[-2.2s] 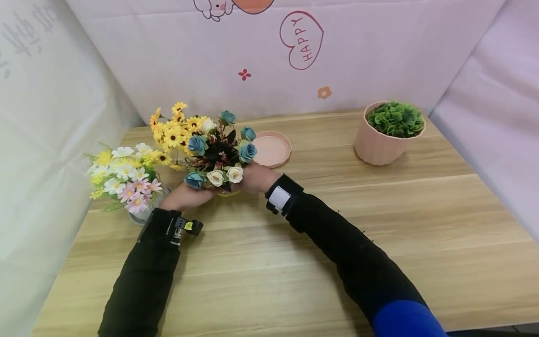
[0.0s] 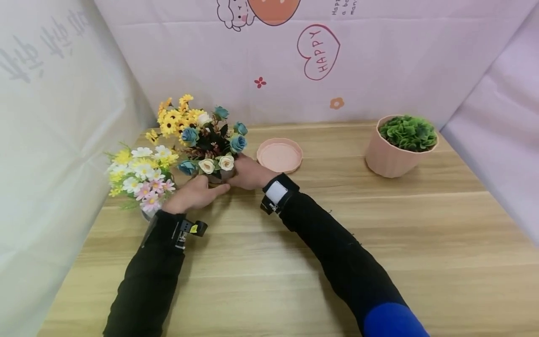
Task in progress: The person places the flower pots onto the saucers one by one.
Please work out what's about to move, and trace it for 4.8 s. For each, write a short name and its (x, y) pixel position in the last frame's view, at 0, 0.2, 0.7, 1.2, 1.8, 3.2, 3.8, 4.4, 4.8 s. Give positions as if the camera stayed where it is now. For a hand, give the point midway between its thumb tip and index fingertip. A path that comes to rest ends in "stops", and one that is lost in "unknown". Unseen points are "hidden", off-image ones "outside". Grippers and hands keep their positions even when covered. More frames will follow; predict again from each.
pink saucer: (280, 155) (280, 155) (280, 155) (280, 155) (282, 156) (286, 163) (291, 171) (293, 179) (294, 180)
pink pot with green plant: (401, 146) (401, 146) (401, 146) (401, 146) (406, 144) (401, 143) (390, 143) (373, 144) (360, 146)
left hand: (228, 191) (231, 198) (251, 183) (277, 163) (279, 158) (280, 163) (284, 170) (286, 176) (287, 178)
right hand: (230, 175) (238, 173) (310, 145) (381, 141) (381, 148) (385, 143) (374, 146) (359, 150) (346, 152)

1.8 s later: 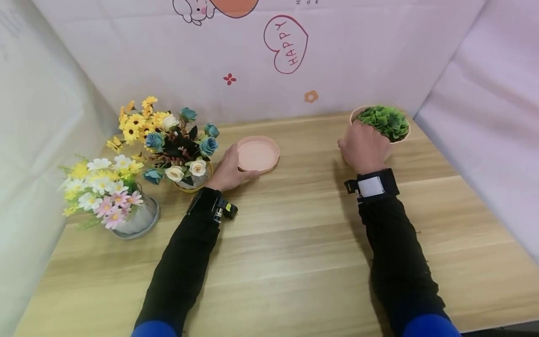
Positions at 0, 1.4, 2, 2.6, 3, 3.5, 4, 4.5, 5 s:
pink saucer: (257, 154) (261, 161) (266, 170) (268, 178) stops
pink pot with green plant: (377, 135) (373, 134) (362, 135) (346, 138) (333, 140) (321, 142) (318, 143) (321, 139) (299, 140)
left hand: (254, 157) (255, 162) (260, 169) (262, 175) stops
right hand: (355, 140) (358, 136) (347, 139) (333, 143) (320, 147) (308, 152) (304, 154) (307, 151) (289, 159)

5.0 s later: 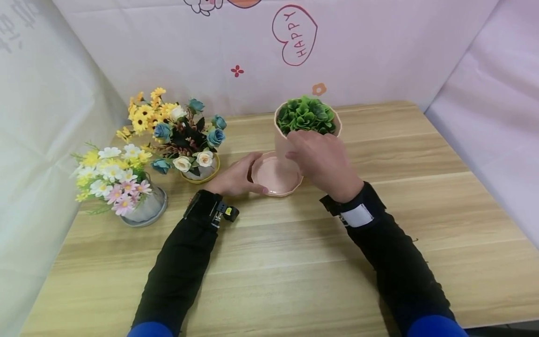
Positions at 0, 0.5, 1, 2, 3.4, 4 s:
pink pot with green plant: (307, 133) (280, 151) (279, 154) (279, 154) (276, 145) hidden
left hand: (271, 170) (272, 168) (271, 167) (271, 148) (269, 141) unknown
right hand: (295, 152) (275, 171) (273, 176) (297, 153) (289, 144) unknown

